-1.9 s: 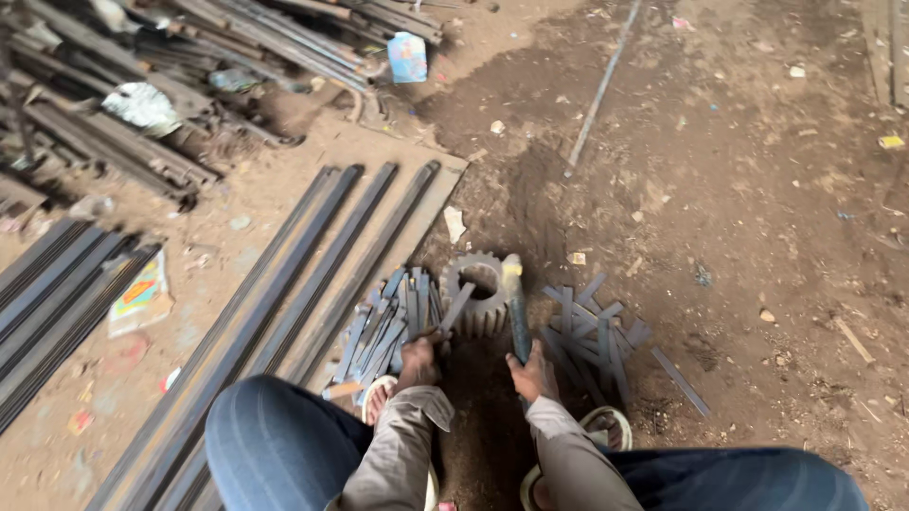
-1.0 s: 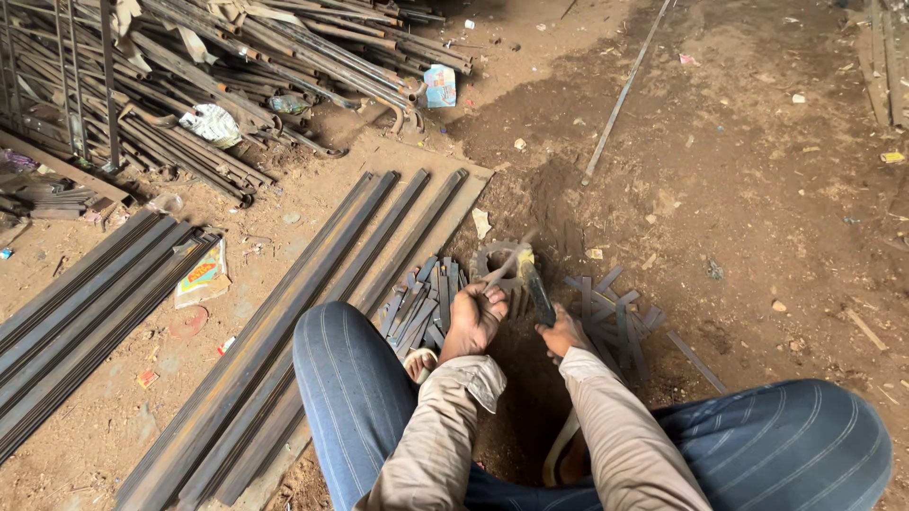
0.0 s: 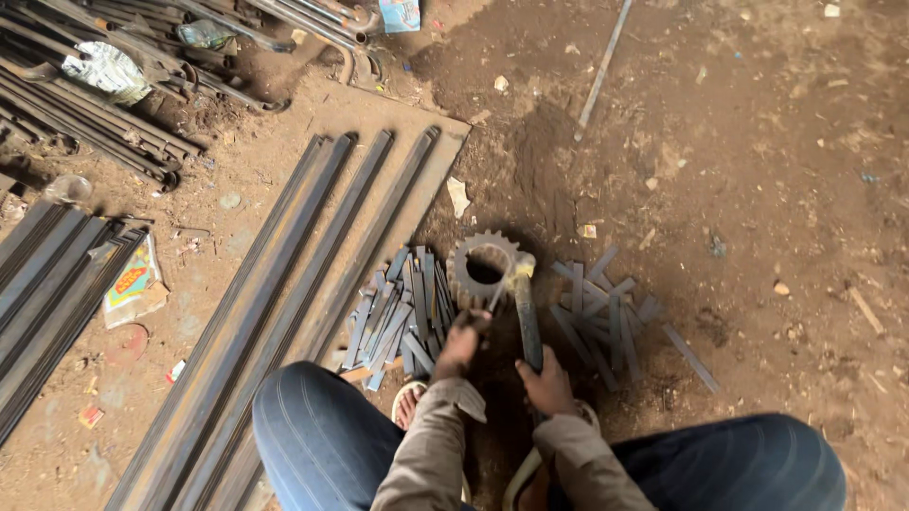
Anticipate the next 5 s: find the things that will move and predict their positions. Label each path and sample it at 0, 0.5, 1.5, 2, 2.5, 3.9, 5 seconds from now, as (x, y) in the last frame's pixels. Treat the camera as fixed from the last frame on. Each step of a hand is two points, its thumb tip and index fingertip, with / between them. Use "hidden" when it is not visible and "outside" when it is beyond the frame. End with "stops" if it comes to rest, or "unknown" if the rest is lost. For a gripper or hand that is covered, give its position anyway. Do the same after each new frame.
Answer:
ball-peen hammer: (527, 315) (523, 314) (525, 318) (525, 318) (527, 268) (536, 307) (532, 318)
short flat gray metal strip: (498, 291) (470, 262) (457, 270) (463, 266) (460, 266) (472, 274) (487, 263)
left hand: (487, 313)/(485, 314) (464, 272)/(473, 270) (444, 286)/(453, 292) (454, 286)/(443, 292) (454, 285)/(447, 302) (470, 290)/(466, 296) (481, 259)/(503, 277)
right hand: (517, 359)/(527, 351) (515, 361)/(527, 364) (517, 365)/(532, 370) (516, 366)/(530, 372) (513, 328)/(522, 322) (529, 352)/(540, 353) (527, 372)/(540, 373)

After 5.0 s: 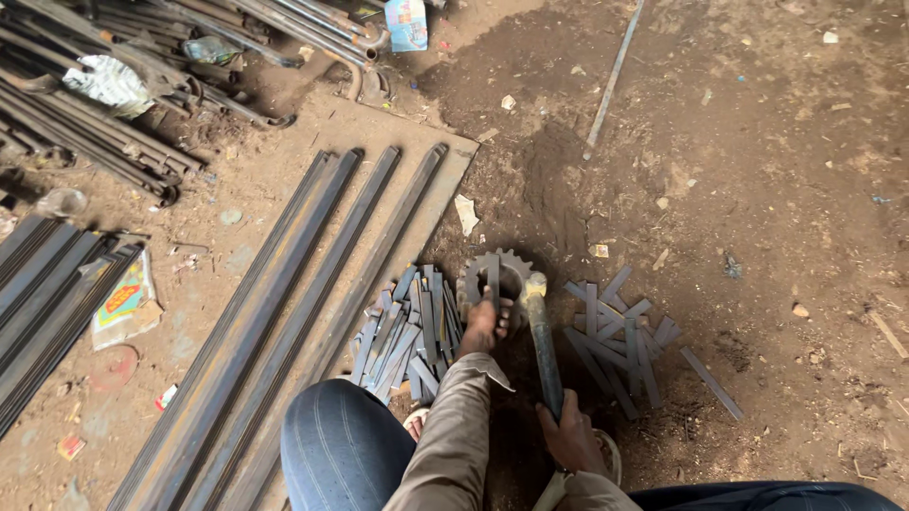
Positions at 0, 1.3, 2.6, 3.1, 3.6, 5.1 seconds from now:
ball-peen hammer: (543, 346) (542, 345) (574, 292) (551, 315) (556, 339) (516, 334)
short flat gray metal strip: (493, 287) (508, 283) (500, 283) (487, 286) (487, 289) (471, 288)
left hand: (486, 283)/(510, 302) (509, 318)/(503, 318) (493, 316)/(487, 321) (488, 317)/(478, 327) (491, 318)/(500, 329) (483, 317)/(488, 329)
right hand: (539, 404)/(552, 404) (536, 400)/(548, 408) (549, 359)/(569, 340) (546, 375)/(572, 351) (546, 401)/(562, 396) (538, 394)/(548, 372)

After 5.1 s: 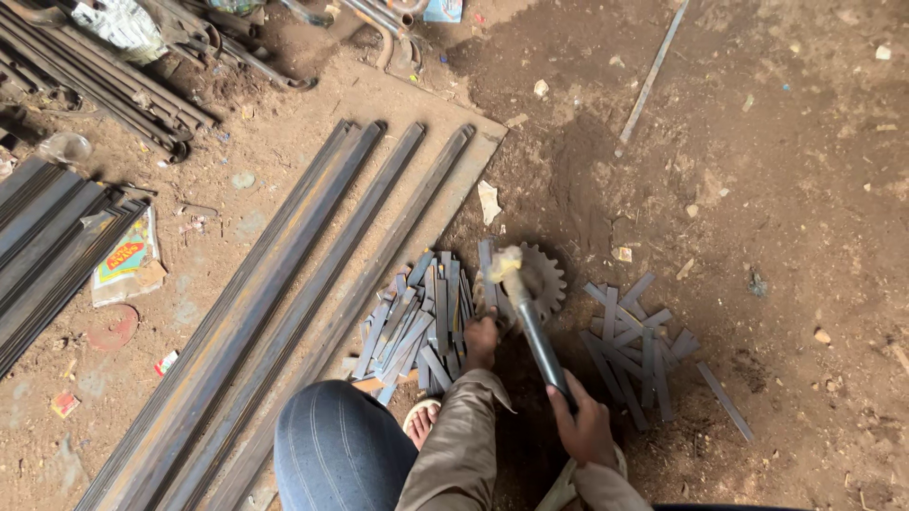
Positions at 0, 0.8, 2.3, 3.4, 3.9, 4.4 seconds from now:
ball-peen hammer: (534, 329) (561, 343) (572, 316) (572, 341) (566, 337) (563, 339)
short flat gray metal strip: (487, 277) (504, 262) (519, 283) hidden (653, 354) (653, 354)
left hand: (497, 307)/(500, 319) (502, 296)/(500, 307) (515, 323)/(510, 333) (507, 315)/(494, 319) (433, 343)/(432, 345) (478, 300)/(477, 298)
right hand: (553, 391)/(563, 370) (573, 398)/(585, 376) (558, 386)/(568, 383) (563, 397)/(592, 383) (555, 400)/(589, 373) (548, 400)/(577, 373)

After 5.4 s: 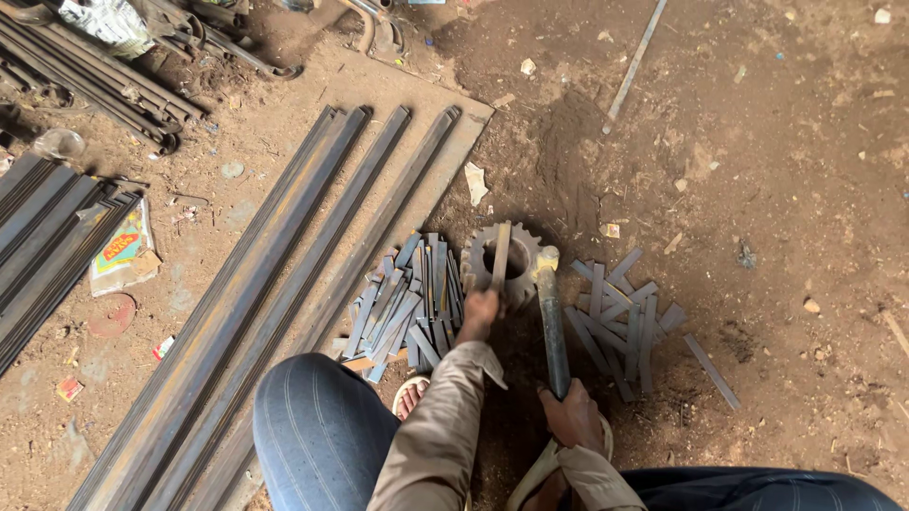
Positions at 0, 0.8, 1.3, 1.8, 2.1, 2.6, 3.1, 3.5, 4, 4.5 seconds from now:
ball-peen hammer: (552, 324) (557, 321) (511, 290) (611, 209) (518, 273) (553, 323) (555, 326) (554, 323) (554, 328) (569, 310)
short flat rusty metal strip: (500, 258) (488, 253) (484, 268) (488, 269) (483, 267) (492, 220) (490, 258) (480, 258) (489, 263) (487, 260)
left hand: (497, 279)/(500, 296) (477, 280)/(476, 290) (481, 287)/(478, 292) (481, 299)/(483, 308) (479, 297)/(482, 306) (481, 246)/(489, 241) (497, 271)/(501, 269) (479, 255)/(493, 259) (482, 267)/(493, 267) (490, 280)/(479, 290)
right hand: (541, 388)/(557, 399) (543, 389)/(555, 400) (525, 354)/(541, 362) (542, 310)/(551, 297) (522, 339)/(533, 344) (551, 384)/(564, 393) (549, 393)/(566, 402) (549, 394)/(564, 397) (545, 387)/(563, 393) (547, 381)/(557, 360)

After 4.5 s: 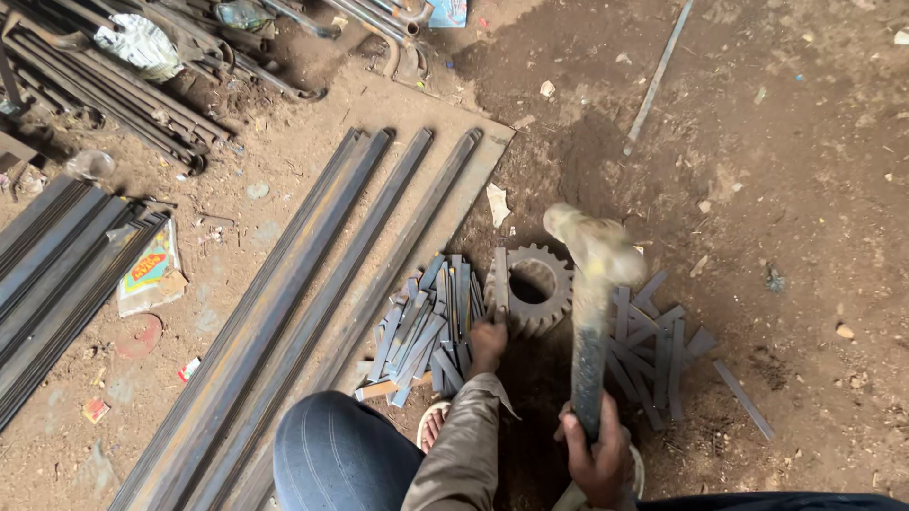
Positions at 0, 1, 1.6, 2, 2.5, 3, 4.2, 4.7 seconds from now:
ball-peen hammer: (589, 341) (539, 303) (585, 344) (582, 343) (584, 344) (580, 350) (571, 354) (569, 351)
short flat rusty metal strip: (501, 284) (502, 299) (523, 286) (530, 280) (532, 277) (629, 322) stops
short flat rusty metal strip: hidden hidden hidden hidden hidden hidden (482, 300) (519, 284)
left hand: (505, 305)/(493, 314) (506, 315)/(497, 327) (524, 294)/(526, 306) (518, 276)/(539, 286) (529, 273)/(541, 278) (478, 287)/(478, 299) (488, 329)/(494, 324) (510, 294)/(532, 312)
right hand: (568, 415)/(577, 392) (556, 361)/(555, 380) (584, 405)/(592, 427) (578, 409)/(589, 423) (576, 411)/(589, 419) (569, 413)/(578, 425) (552, 409)/(563, 421) (554, 410)/(567, 421)

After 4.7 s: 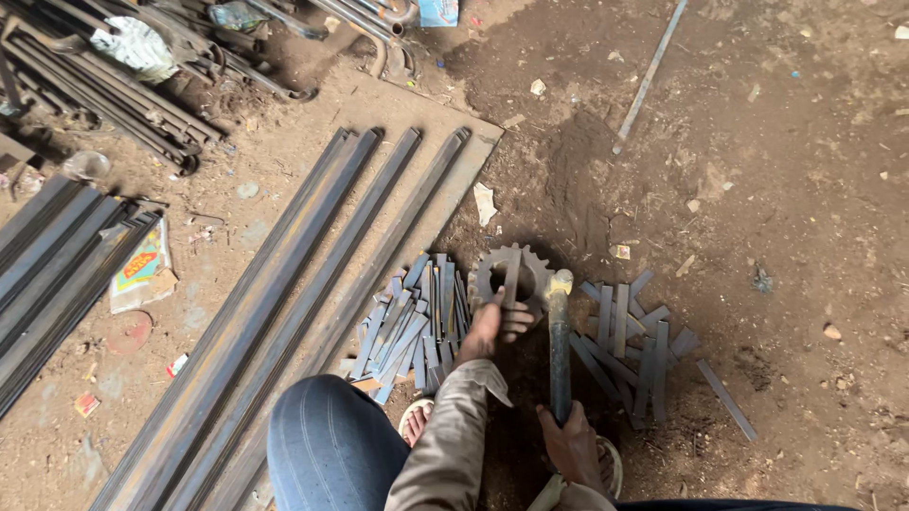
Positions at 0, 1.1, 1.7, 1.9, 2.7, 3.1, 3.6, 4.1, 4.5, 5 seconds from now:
ball-peen hammer: (560, 348) (559, 349) (511, 320) (558, 275) (573, 346) stops
short flat rusty metal strip: (511, 280) (480, 282) (488, 305) (490, 304) (492, 290) (507, 274) (500, 287) (494, 277) stops
left hand: (502, 290)/(523, 308) (480, 306)/(492, 320) (490, 318)/(488, 329) (491, 324)/(490, 338) (496, 312)/(495, 316) (501, 261)/(504, 265) (501, 297)/(511, 300) (490, 281)/(498, 293) (498, 293)/(504, 292) (496, 293)/(491, 300)
right hand: (542, 406)/(555, 417) (539, 411)/(550, 409) (519, 378)/(531, 372) (540, 356)/(548, 347) (574, 407)/(594, 411) (569, 407)/(589, 403) (565, 412)/(580, 419) (563, 411)/(583, 414) stops

